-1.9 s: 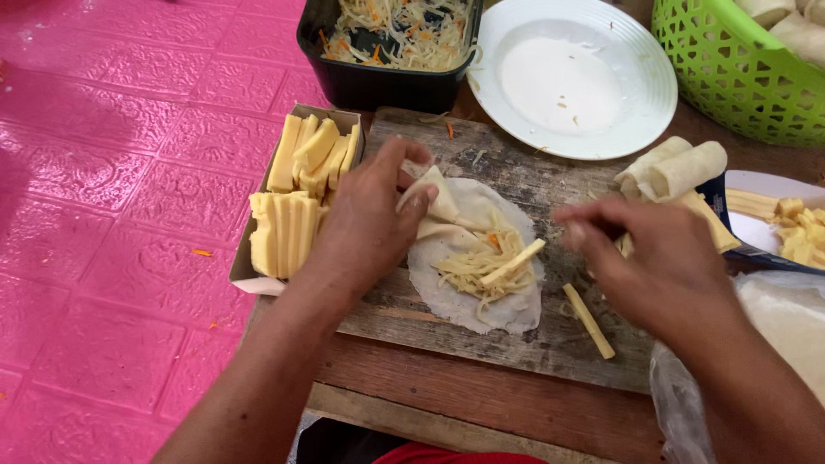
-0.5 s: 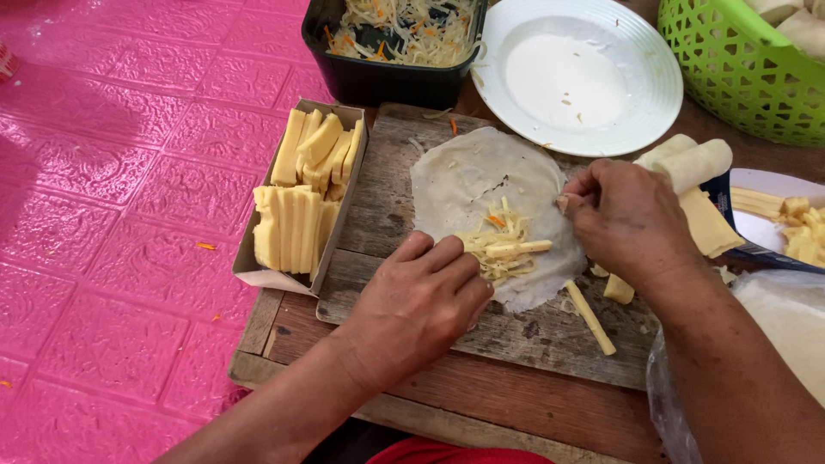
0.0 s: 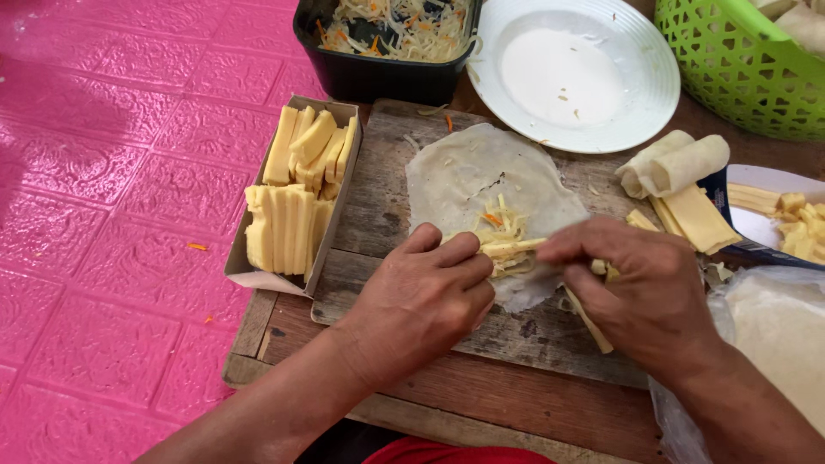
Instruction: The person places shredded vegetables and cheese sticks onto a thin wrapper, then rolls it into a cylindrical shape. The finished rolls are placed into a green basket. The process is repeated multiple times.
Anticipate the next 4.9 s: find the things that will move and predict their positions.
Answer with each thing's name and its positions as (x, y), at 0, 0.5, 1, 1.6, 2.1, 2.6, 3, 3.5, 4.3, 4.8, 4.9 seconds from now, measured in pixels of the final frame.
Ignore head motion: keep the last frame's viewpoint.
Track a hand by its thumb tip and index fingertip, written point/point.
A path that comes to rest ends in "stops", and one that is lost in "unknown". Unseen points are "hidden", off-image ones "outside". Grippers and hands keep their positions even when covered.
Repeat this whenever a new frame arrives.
thin spring roll wrapper with vegetable and cheese filling: (492, 214) (491, 208) (487, 240) (492, 249) (492, 247) (496, 243) (478, 219) (478, 239) (488, 222) (491, 212) (492, 210)
left hand: (484, 306)/(470, 295) (475, 284)/(469, 273) (434, 322)/(423, 311) (428, 230)/(421, 209) (446, 183)/(432, 167) (465, 154)/(456, 131) (458, 319)/(432, 296) (476, 335)/(472, 316) (484, 287)/(470, 279) (478, 229)/(465, 224) (488, 238)/(476, 229)
right hand: (551, 263)/(542, 260) (555, 275)/(546, 255) (529, 312)/(509, 299) (567, 244)/(554, 241) (524, 191)/(530, 190) (557, 176)/(543, 173) (446, 312)/(442, 235) (527, 281)/(502, 241) (514, 289)/(500, 248) (504, 281)/(501, 233) (506, 280)/(502, 238)

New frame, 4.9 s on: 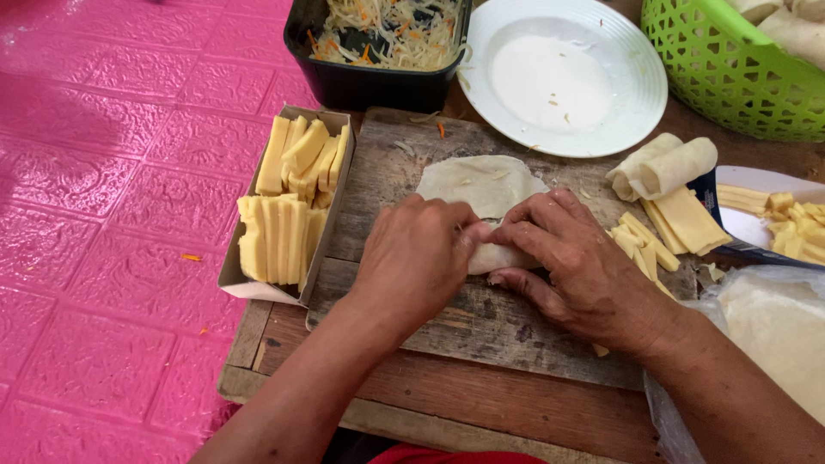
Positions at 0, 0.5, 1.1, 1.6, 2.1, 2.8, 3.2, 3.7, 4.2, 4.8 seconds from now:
thin spring roll wrapper with vegetable and cheese filling: (483, 213) (489, 215) (472, 215) (492, 199) (507, 215) (496, 209) (497, 214) (496, 208) (500, 218) (502, 199)
left hand: (480, 240)/(468, 231) (490, 257)/(473, 243) (416, 269)/(416, 226) (495, 248)/(509, 220) (486, 270)/(499, 250) (494, 271)/(501, 250) (496, 262)/(496, 231) (491, 276)/(502, 249) (493, 255)/(493, 226) (495, 180)/(479, 178)
right hand: (499, 283)/(494, 240) (501, 278)/(503, 239) (501, 265)/(493, 229) (508, 264)/(499, 231) (591, 269)/(592, 250) (531, 249)/(529, 231) (508, 261)/(511, 233) (520, 284)/(517, 249) (515, 260)/(512, 225) (509, 236)/(511, 192)

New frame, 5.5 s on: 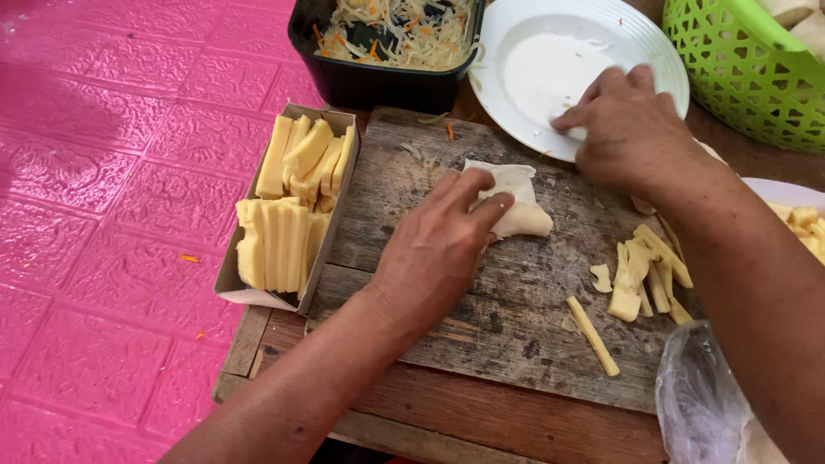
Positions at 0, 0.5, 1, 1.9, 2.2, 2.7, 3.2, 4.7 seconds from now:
thin spring roll wrapper with vegetable and cheese filling: (513, 206) (515, 211) (517, 212) (496, 188) (504, 188) (503, 182) (506, 171) (503, 180)
left hand: (488, 234)/(503, 196) (486, 233)/(505, 203) (492, 242)/(500, 204) (497, 193)/(485, 167) (496, 171)/(473, 165) (492, 188)/(478, 166) (483, 163)/(472, 154) (496, 202)/(478, 166)
right hand: (593, 150)/(554, 124) (554, 183)/(503, 181) (593, 176)/(522, 187) (515, 207)/(515, 180) (512, 206)/(503, 172) (519, 183)/(521, 165) (548, 130)/(530, 131) (508, 212)/(524, 176)

